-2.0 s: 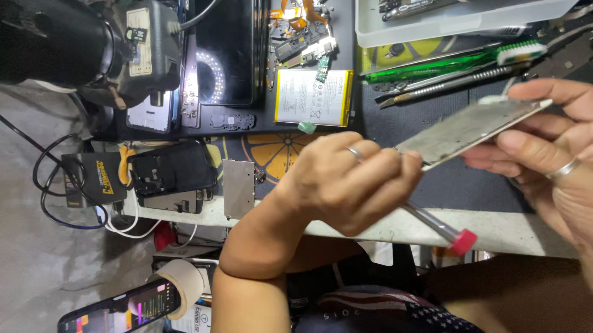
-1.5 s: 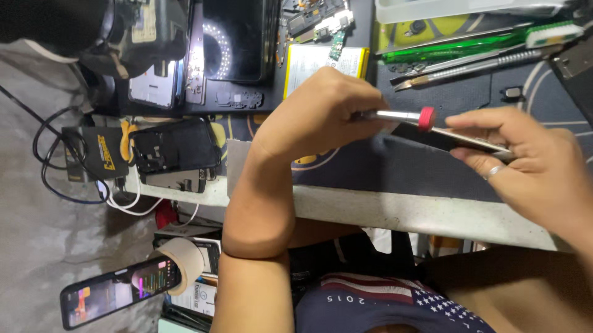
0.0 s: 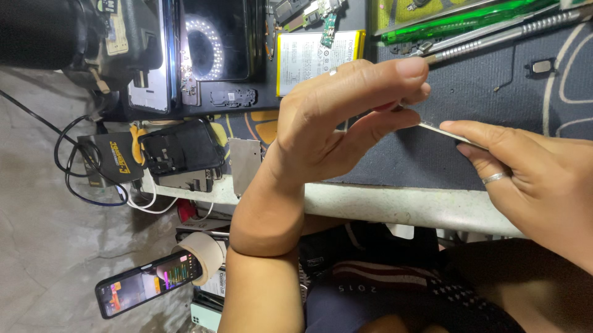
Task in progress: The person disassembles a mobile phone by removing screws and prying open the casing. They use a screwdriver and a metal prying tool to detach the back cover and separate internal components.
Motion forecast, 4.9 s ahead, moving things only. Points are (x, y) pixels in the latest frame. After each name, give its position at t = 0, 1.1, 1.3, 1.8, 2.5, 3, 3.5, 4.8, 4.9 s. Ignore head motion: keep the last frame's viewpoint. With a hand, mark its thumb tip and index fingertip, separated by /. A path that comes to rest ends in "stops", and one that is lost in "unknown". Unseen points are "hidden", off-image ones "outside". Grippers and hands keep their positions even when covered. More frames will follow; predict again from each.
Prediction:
white phone screen assembly: (437, 131) (441, 131) (441, 131) (442, 129) (440, 137) (450, 133) (449, 132) (441, 129) (440, 129)
silver screwdriver with red cap: (400, 100) (403, 100) (403, 101) (400, 103) (397, 105) (404, 99) (412, 92) (420, 97) (414, 86)
left hand: (417, 121)/(417, 63) (422, 118)/(419, 57) (422, 119)/(419, 59) (418, 120)/(415, 62) (415, 124)/(413, 70) (434, 120)/(425, 84) (424, 108)/(412, 62) (422, 109)/(419, 64) (417, 104)/(408, 53)
right hand: (473, 152)/(451, 119) (472, 152)/(452, 119) (472, 152)/(451, 119) (469, 150)/(452, 118) (469, 153)/(450, 119) (470, 153)/(455, 119) (467, 154)/(456, 117) (456, 152)/(447, 119) (456, 151)/(448, 109)

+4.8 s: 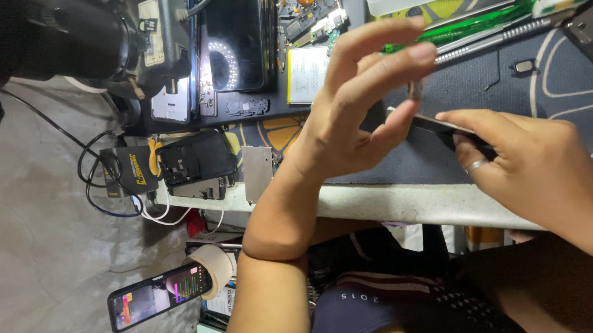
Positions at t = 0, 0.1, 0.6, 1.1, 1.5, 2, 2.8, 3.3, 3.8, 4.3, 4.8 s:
white phone screen assembly: (437, 125) (436, 124) (432, 125) (446, 122) (452, 126) (468, 137) (433, 126) (454, 136) (459, 135) (463, 135) (441, 140)
silver screwdriver with red cap: (415, 88) (409, 81) (397, 76) (432, 118) (437, 132) (433, 148) (394, 110) (453, 131) (451, 134) (473, 123) (480, 124)
left hand: (418, 101)/(411, 56) (413, 99)/(401, 50) (411, 98)/(369, 48) (442, 139)/(425, 95) (423, 158)/(456, 99) (420, 172)/(471, 117) (414, 127)/(382, 68) (460, 145)/(455, 115) (464, 144)/(457, 121) (486, 143)/(493, 110) (485, 140)/(499, 106)
right hand: (453, 146)/(442, 115) (453, 145)/(442, 105) (450, 142)/(443, 102) (438, 134)/(442, 115) (449, 123)/(453, 110) (507, 131)/(514, 115) (457, 148)/(448, 125) (451, 146)/(457, 139) (456, 148)/(452, 133) (458, 144)/(456, 134) (453, 145)/(445, 135)

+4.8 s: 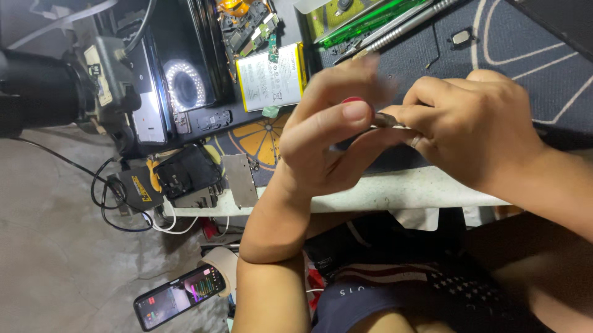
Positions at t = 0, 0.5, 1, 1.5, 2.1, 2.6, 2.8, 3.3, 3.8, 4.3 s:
white phone screen assembly: (394, 126) (399, 121) (396, 122) (397, 126) (359, 120) (377, 119) (367, 118) (363, 123) (354, 125) (410, 76)
silver screwdriver with red cap: (378, 118) (391, 117) (383, 121) (384, 122) (362, 98) (326, 72) (329, 72) (324, 72) (311, 65) (224, 83)
left hand: (400, 130)/(373, 103) (403, 129)/(372, 108) (394, 125)/(358, 113) (394, 129)/(370, 114) (387, 113)/(328, 79) (360, 89)/(260, 43) (363, 90)/(265, 44) (357, 86)/(258, 43) (352, 84)/(245, 42) (250, 89)/(147, 67)
right hand: (407, 129)/(395, 121) (398, 128)/(405, 118) (405, 132)/(395, 120) (404, 130)/(402, 121) (396, 131)/(402, 118) (389, 144)/(393, 102) (402, 125)/(400, 94) outside (393, 129)/(403, 84) (459, 80)/(463, 79)

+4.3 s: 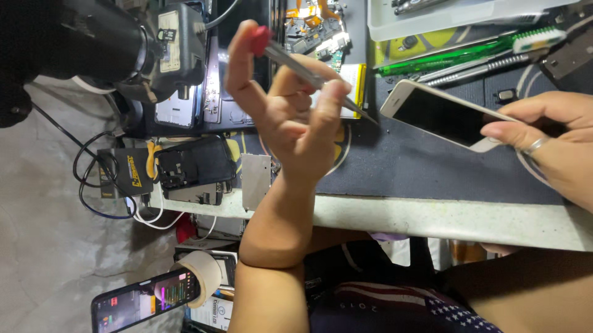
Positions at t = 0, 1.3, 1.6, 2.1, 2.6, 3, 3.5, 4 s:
white phone screen assembly: (447, 116) (431, 165) (435, 148) (427, 148) (438, 154) (437, 154) (436, 153) (433, 150)
silver screwdriver with red cap: (313, 79) (362, 78) (361, 109) (394, 124) (436, 147) (436, 146) (436, 145) (427, 137)
left hand: (334, 91)/(245, 44) (372, 93)/(378, 70) (377, 115)/(361, 91) (397, 138)/(376, 99) (439, 154)/(451, 123) (440, 155)/(450, 125) (440, 155)/(451, 125) (437, 143)/(444, 110)
right hand: (492, 128)/(492, 128) (450, 177)/(443, 161) (444, 156)/(441, 138) (426, 157)/(423, 138) (421, 156)/(429, 140) (421, 158)/(431, 143) (421, 158)/(431, 143) (421, 156)/(426, 136)

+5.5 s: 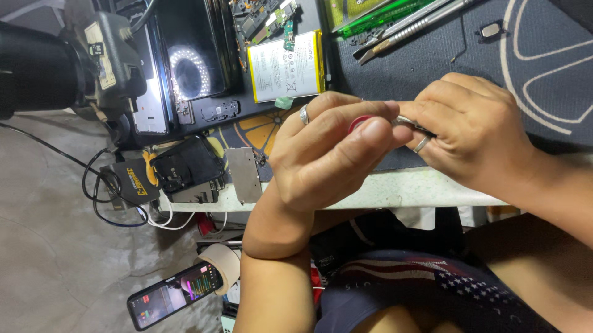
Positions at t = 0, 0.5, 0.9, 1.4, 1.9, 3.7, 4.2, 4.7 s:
white phone screen assembly: (413, 125) (431, 129) (422, 124) (421, 125) (421, 122) (410, 119) (413, 125) (394, 118)
silver screwdriver with red cap: (371, 124) (374, 121) (385, 122) (398, 126) (386, 118) outside hidden hidden
left hand: (414, 128)/(394, 113) (385, 129)/(406, 117) (410, 142)/(393, 112) (402, 145)/(399, 118) (404, 133)/(384, 108) outside unknown
right hand: (399, 132)/(404, 113) (420, 134)/(419, 113) (429, 137)/(415, 111) (430, 138)/(417, 114) (421, 137)/(414, 114) (414, 131)/(416, 116) (413, 134)/(418, 120) (402, 126)/(407, 117)

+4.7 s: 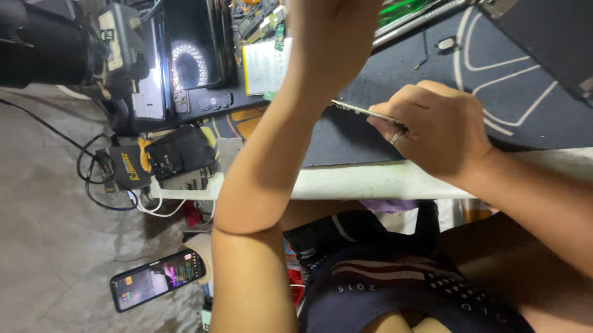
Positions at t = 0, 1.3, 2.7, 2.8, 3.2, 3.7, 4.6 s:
white phone screen assembly: (366, 113) (359, 109) (361, 108) (394, 119) (351, 105) (395, 121) (372, 113)
silver screwdriver with red cap: hidden (367, 103) (367, 97) (371, 99) (371, 101) (370, 100) (340, 66)
right hand: (372, 121)/(377, 113) (395, 120)/(395, 116) (375, 123)/(391, 113) (381, 121)/(393, 113) (386, 118)/(395, 113) (391, 117)/(393, 115) (374, 120)/(380, 113)

